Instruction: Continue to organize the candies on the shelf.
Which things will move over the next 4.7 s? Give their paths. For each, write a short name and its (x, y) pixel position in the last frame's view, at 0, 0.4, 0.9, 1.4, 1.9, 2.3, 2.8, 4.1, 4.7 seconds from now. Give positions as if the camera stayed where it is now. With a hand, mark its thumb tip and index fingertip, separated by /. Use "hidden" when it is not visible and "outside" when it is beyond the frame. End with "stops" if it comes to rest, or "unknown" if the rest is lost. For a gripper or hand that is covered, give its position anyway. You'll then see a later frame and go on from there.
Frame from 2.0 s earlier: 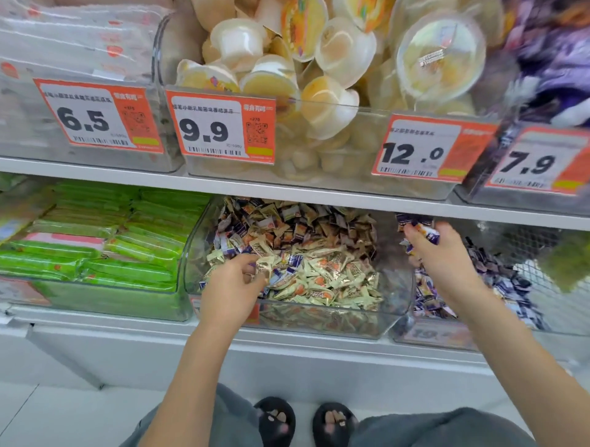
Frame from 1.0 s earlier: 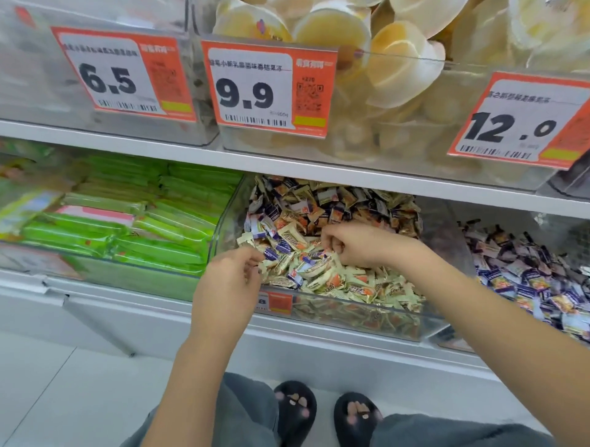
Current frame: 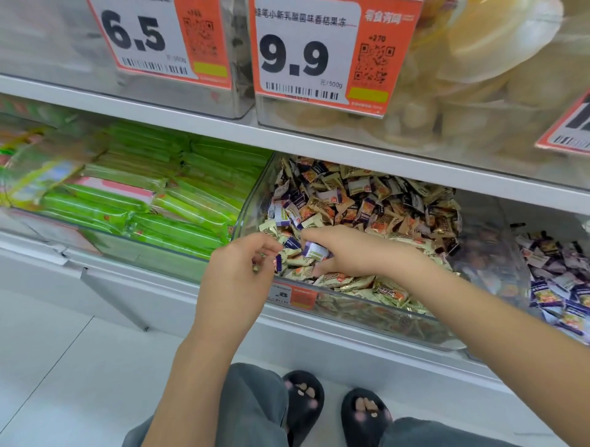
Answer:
bunch of purple-wrapped candies: (315, 250) (355, 222) outside hidden hidden hidden hidden hidden hidden
bunch of purple-wrapped candies: hidden hidden hidden hidden (287, 206) (279, 205) (304, 212) (545, 284) hidden
left hand: (268, 255)/(283, 248) (287, 255)/(297, 248) (296, 272)/(309, 268) (254, 282)/(279, 268) (250, 266)/(271, 257) (256, 270)/(277, 263) (261, 272)/(281, 268) (284, 289)/(297, 279) (243, 283)/(268, 276)
right hand: (308, 270)/(298, 241) (344, 227)/(352, 200) (571, 233)/(586, 244) (389, 256)/(377, 249) (301, 229)/(300, 180) (263, 218)/(278, 191) (296, 221)/(296, 200) (524, 287)/(527, 264) (317, 281)/(318, 262)

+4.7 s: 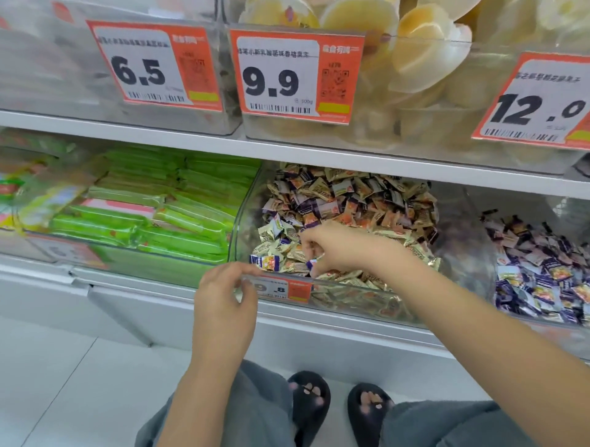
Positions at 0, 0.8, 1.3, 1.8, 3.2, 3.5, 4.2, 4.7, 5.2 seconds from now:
bunch of purple-wrapped candies: (267, 263) (299, 265) (301, 267) (292, 270) (521, 225) hidden hidden hidden hidden
left hand: (243, 281)/(265, 271) (251, 276)/(270, 265) (253, 276)/(273, 265) (253, 278)/(273, 269) (289, 292)/(304, 279) (290, 297)/(301, 280) (290, 297)/(302, 279) (283, 292)/(301, 280) (286, 284)/(300, 274)
right hand: (311, 275)/(311, 258) (295, 261)/(296, 254) (307, 263)/(282, 273) (291, 275)/(281, 271) (485, 219)/(480, 217) (541, 276)/(528, 252) (501, 249)/(483, 235) (297, 235)/(285, 185) (298, 237)/(285, 192)

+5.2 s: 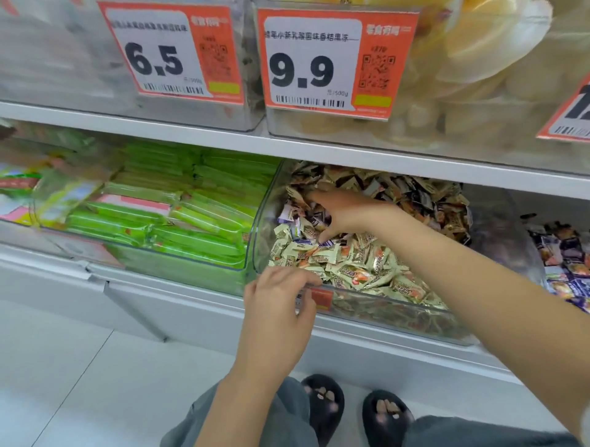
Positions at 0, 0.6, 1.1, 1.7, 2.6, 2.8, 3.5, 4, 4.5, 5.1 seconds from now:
bunch of purple-wrapped candies: (318, 218) (332, 210) (346, 214) (330, 234) outside hidden hidden hidden hidden hidden
bunch of purple-wrapped candies: hidden hidden hidden hidden (367, 242) (367, 242) (367, 242) (351, 247) (336, 253) (389, 209)
left hand: (306, 292)/(322, 282) (307, 293)/(322, 281) (307, 291)/(322, 279) (306, 292)/(322, 282) (326, 311)/(341, 294) (333, 310)/(350, 294) (293, 295)/(313, 285) (281, 283)/(299, 273) (314, 279)/(311, 273) (329, 288)/(337, 270)
right hand: (317, 239)/(304, 191) (323, 225)/(315, 219) (327, 219)/(331, 221) (330, 239)/(324, 231) outside/(583, 251) (570, 281)/(548, 257) (436, 260)/(407, 238) (337, 266)/(322, 232) (331, 259)/(324, 246) (385, 213)/(378, 201)

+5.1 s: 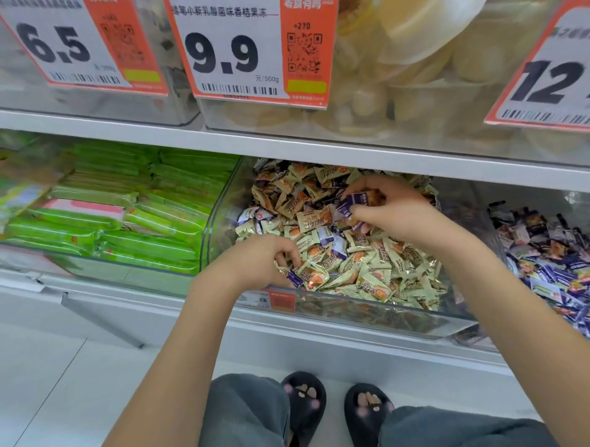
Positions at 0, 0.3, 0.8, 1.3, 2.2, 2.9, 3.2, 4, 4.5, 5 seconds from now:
bunch of purple-wrapped candies: (354, 204) (352, 216) (350, 235) (343, 233) (437, 225) (561, 259) hidden hidden hidden hidden
purple and white wrapped candy: (293, 277) (298, 279) (291, 233) (289, 237) (325, 238) hidden hidden hidden hidden hidden
left hand: (295, 289)/(303, 269) (301, 284)/(302, 274) (294, 235)/(287, 240) (296, 233)/(295, 235) (327, 235)/(332, 242) (570, 232)/(564, 206) (365, 224)/(384, 217) (291, 223)/(294, 206) (301, 242)/(310, 241) (313, 287)/(328, 276)
right hand: (349, 208)/(341, 195) (352, 218)/(355, 223) (334, 259)/(310, 229) (332, 247)/(321, 230) (420, 204)/(417, 214) (576, 270)/(564, 223) (570, 256)/(540, 227) (333, 221)/(331, 207) (380, 210)/(376, 205) (357, 226)/(357, 207)

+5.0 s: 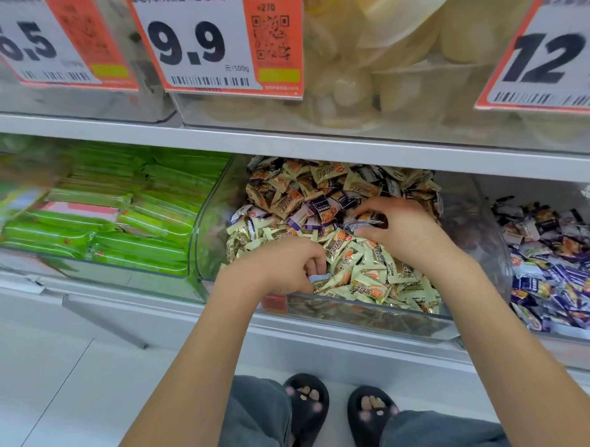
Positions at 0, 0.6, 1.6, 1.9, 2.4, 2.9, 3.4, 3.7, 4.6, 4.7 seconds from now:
purple and white wrapped candy: (319, 278) (313, 225) hidden hidden hidden hidden hidden hidden hidden hidden
purple and white wrapped candy: hidden hidden hidden (382, 234) (382, 234) (458, 205) (506, 208) (508, 212) hidden hidden
purple and white wrapped candy: hidden hidden hidden hidden hidden hidden hidden (314, 207) (364, 205) (385, 212)
left hand: (307, 288)/(322, 276) (310, 237)/(313, 225) (471, 251)/(524, 224) (345, 230)/(363, 216) (337, 219)/(339, 222) (304, 233)/(300, 204) (313, 227)/(336, 193) (325, 218)/(329, 207) (386, 217)/(397, 212) (410, 222)/(426, 216)
right hand: (353, 224)/(353, 205) (357, 207)/(366, 200) (569, 215)/(558, 227) (501, 226)/(500, 222) (401, 210)/(390, 198) (450, 207)/(444, 194) (501, 211)/(501, 191) (506, 217)/(506, 195) (393, 238)/(411, 193) (399, 239)/(411, 191)

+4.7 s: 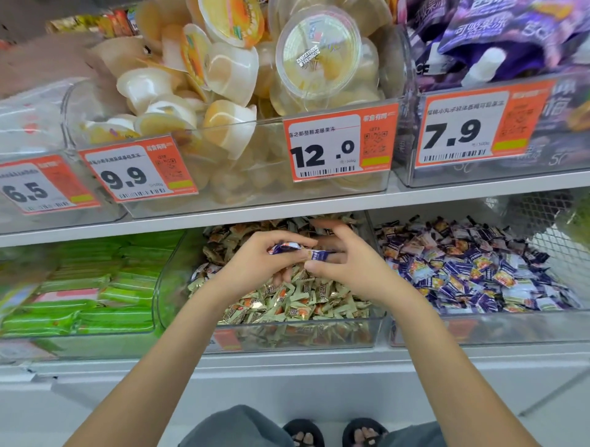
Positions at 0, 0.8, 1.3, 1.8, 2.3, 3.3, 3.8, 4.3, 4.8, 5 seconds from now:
purple and white wrapped candy: (288, 248) (415, 247) hidden hidden hidden hidden hidden hidden hidden hidden
bunch of purple-wrapped candies: hidden hidden hidden (273, 265) (270, 260) (264, 249) (399, 253) hidden hidden hidden
pale gold wrapped candy: hidden hidden hidden hidden hidden (248, 276) (238, 280) (229, 282) (230, 282) hidden
purple and white wrapped candy: hidden hidden hidden hidden hidden hidden hidden hidden (265, 262) (335, 230)
left hand: (306, 251)/(317, 245) (413, 262)/(422, 229) (255, 280)/(269, 271) (240, 302)/(269, 296) (232, 301)/(260, 295) (249, 281)/(243, 271) (241, 285)/(244, 266) (229, 283)/(232, 276) (233, 283)/(233, 276) (235, 278)/(232, 284)
right hand: (301, 265)/(309, 229) (455, 234)/(433, 224) (311, 251)/(295, 250) (265, 282)/(260, 261) (259, 279)/(264, 260) (256, 228)/(252, 233) (393, 245)/(384, 242) (260, 263)/(257, 252) (266, 259)/(256, 242) (338, 228)/(333, 227)

